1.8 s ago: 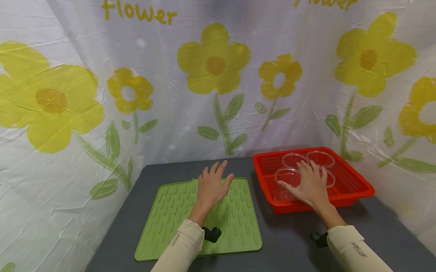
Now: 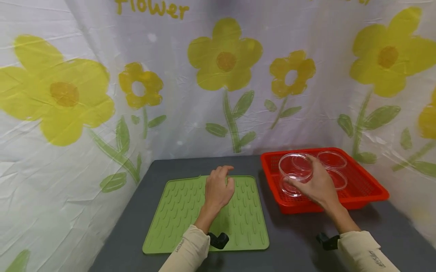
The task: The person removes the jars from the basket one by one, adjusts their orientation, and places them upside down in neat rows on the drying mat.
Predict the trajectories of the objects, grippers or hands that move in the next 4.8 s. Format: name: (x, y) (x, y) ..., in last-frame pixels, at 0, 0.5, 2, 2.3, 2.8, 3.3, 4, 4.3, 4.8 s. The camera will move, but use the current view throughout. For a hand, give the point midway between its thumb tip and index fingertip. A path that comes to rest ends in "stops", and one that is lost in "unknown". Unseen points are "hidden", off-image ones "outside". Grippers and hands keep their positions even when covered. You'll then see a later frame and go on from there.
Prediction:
clear plastic jar: (294, 175) (291, 169) (252, 182) (251, 182) (244, 182) (244, 181) (245, 179) (246, 181) (247, 185)
left hand: (228, 172) (230, 169) (244, 178) (244, 179) (235, 177) (231, 175) (228, 174) (234, 176) (239, 180)
right hand: (291, 167) (288, 161) (248, 176) (248, 176) (248, 178) (247, 180) (247, 180) (245, 182) (244, 187)

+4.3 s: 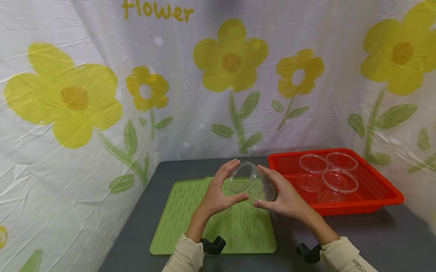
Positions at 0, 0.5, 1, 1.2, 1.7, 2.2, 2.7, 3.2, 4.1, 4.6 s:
left hand: (239, 178) (245, 182) (244, 182) (241, 180) (231, 177) (229, 175) (229, 173) (229, 173) (240, 184) (238, 183)
right hand: (251, 184) (250, 190) (251, 189) (254, 185) (265, 176) (263, 174) (260, 172) (259, 170) (250, 178) (245, 179)

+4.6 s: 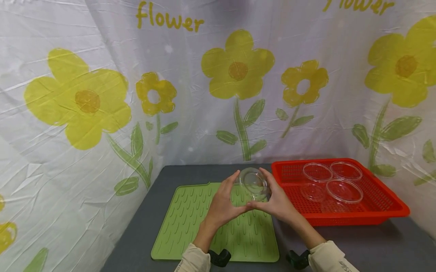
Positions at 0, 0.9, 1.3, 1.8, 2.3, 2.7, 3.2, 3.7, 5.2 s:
clear plastic jar: (251, 186) (244, 185) (242, 184) (235, 182) (220, 182) (206, 184) (195, 189) (186, 193) (185, 193)
left hand: (242, 188) (234, 184) (222, 190) (185, 191) (180, 207) stops
right hand: (249, 185) (244, 182) (241, 180) (233, 176) (220, 175) (204, 178) (193, 182) (186, 185) (216, 184)

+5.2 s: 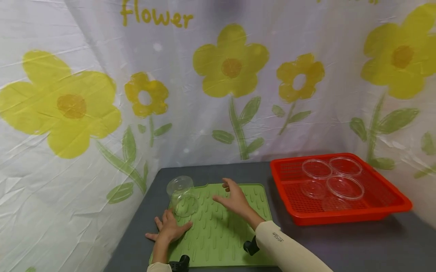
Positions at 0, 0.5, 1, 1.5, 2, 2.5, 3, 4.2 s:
right hand: (214, 186) (231, 182) (250, 172) (282, 173) (319, 175) (340, 177) (342, 185) (345, 183)

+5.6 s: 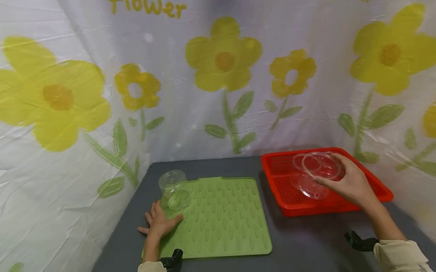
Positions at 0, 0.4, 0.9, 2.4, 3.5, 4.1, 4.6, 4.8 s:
clear plastic jar: (320, 175) (301, 167) (277, 166) (242, 179) (245, 180) (245, 185) (244, 190) (244, 190)
left hand: (166, 207) (163, 188) (200, 172) (234, 175) (230, 175) (229, 176) (236, 181) (237, 183)
right hand: (318, 166) (301, 159) (277, 158) (247, 173) (246, 179) (243, 186) (241, 190) (241, 191)

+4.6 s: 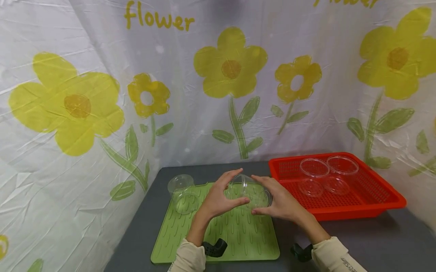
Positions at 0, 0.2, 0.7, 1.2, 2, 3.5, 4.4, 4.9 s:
left hand: (242, 184) (242, 186) (240, 185) (231, 182) (227, 181) (245, 195) (236, 189) (233, 187)
right hand: (247, 193) (247, 194) (250, 191) (256, 184) (256, 183) (247, 191) (250, 183) (247, 181)

